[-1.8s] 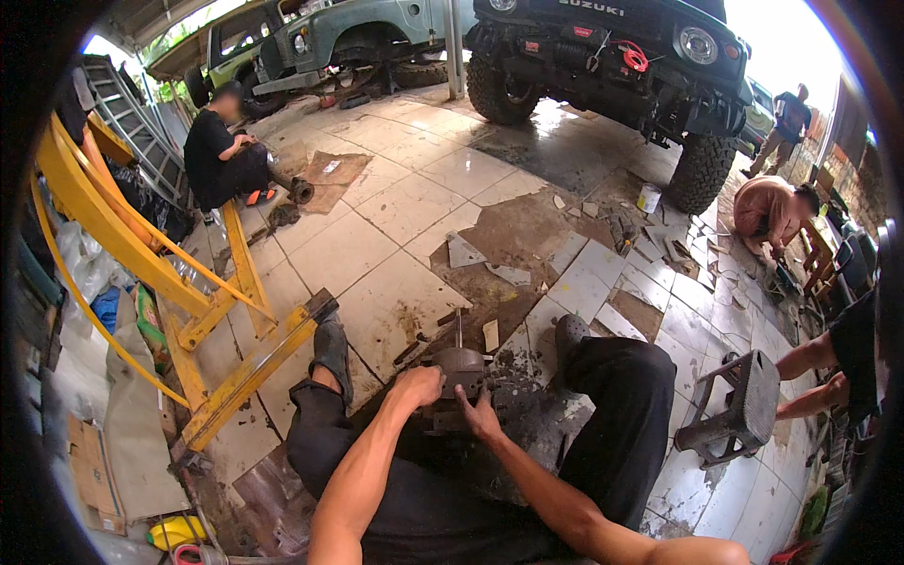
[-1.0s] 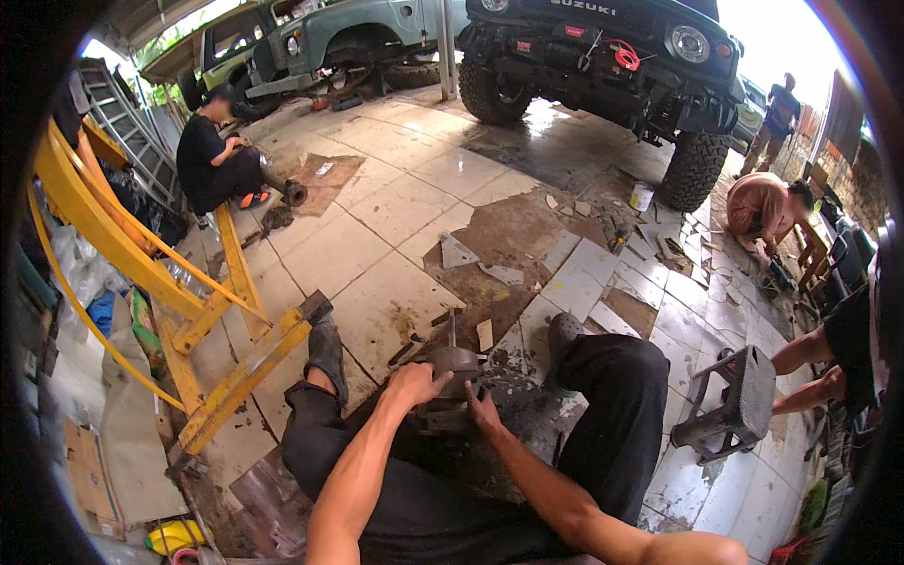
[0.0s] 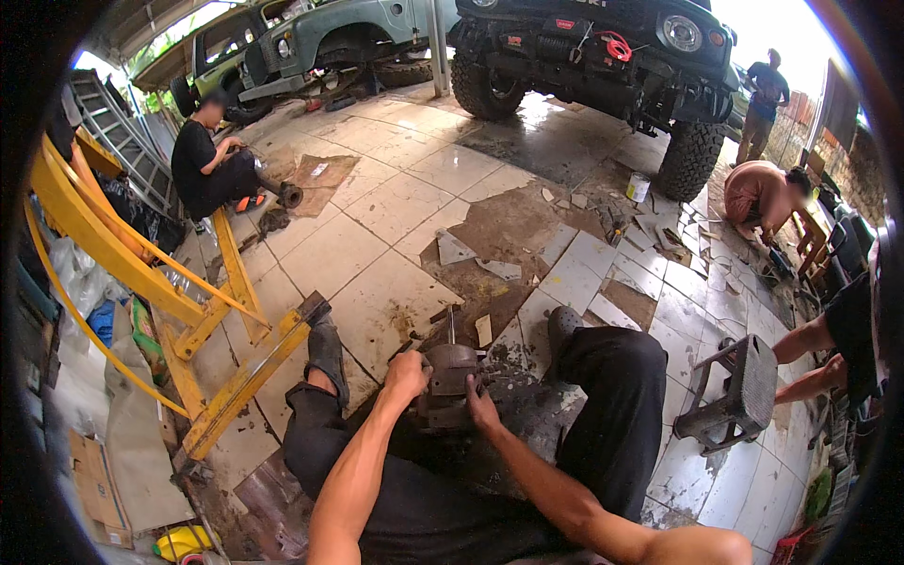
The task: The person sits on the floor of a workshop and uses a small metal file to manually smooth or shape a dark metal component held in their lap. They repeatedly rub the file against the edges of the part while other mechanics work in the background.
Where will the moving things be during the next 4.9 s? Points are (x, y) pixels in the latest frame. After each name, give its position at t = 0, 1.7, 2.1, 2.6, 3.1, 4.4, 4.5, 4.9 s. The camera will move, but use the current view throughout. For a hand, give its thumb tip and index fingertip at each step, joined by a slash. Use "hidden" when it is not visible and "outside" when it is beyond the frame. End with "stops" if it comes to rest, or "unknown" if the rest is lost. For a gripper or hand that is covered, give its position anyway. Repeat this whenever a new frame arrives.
left hand: (431, 369)/(420, 369) (441, 393)/(428, 377) unknown
right hand: (468, 375)/(482, 381) (463, 379)/(478, 383) (460, 379)/(475, 385) (460, 383)/(478, 387) (464, 376)/(485, 372) (458, 377)/(480, 376) (453, 387)/(478, 382) (455, 396)/(480, 381)

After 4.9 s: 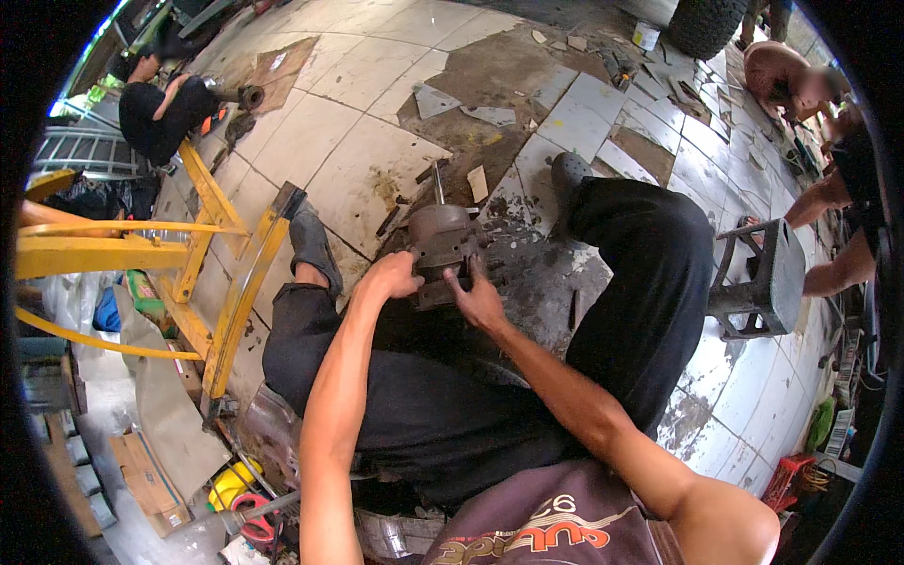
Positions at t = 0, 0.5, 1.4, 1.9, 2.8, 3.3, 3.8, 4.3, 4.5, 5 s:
left hand: (421, 282)/(412, 263) (417, 273)/(414, 256) (411, 272)/(409, 252) (397, 252)/(401, 218) (418, 271)/(411, 238) (421, 275)/(412, 245) (427, 266)/(419, 240) (434, 253)/(419, 230) (436, 255)/(418, 234) (440, 241)/(422, 225)
right hand: (447, 267)/(477, 245) (452, 249)/(475, 239) (452, 264)/(477, 252) (458, 260)/(476, 246) (458, 267)/(479, 251) (467, 266)/(480, 249) (485, 229)/(505, 243) (487, 232)/(501, 227) (490, 228)/(497, 227) (477, 248)/(488, 225)

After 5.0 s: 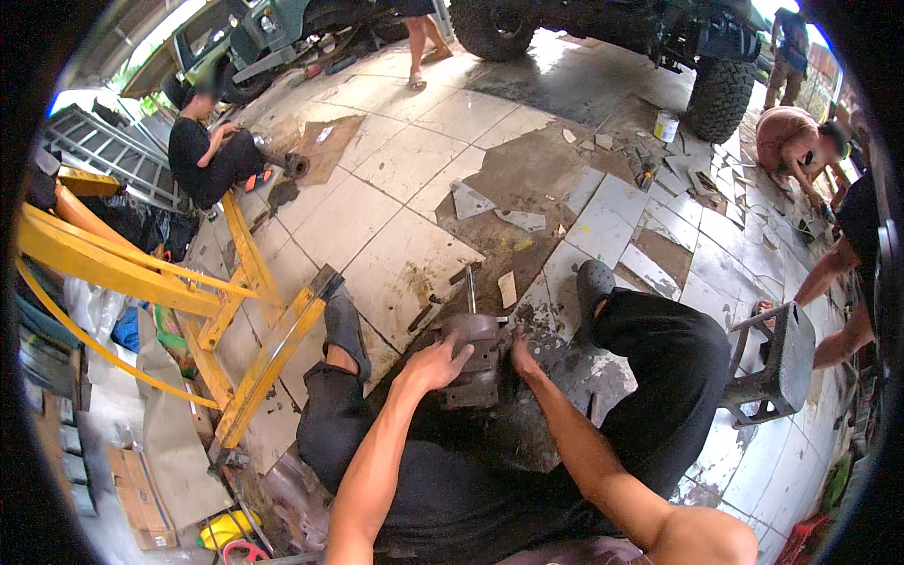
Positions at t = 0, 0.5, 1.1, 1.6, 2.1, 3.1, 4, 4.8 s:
right hand: (501, 351)/(513, 329) (501, 338)/(509, 336) (499, 342)/(513, 339) (507, 375)/(524, 343) (506, 371)/(514, 364) (514, 367)/(521, 370) (511, 376)/(514, 358) (512, 366)/(519, 385)

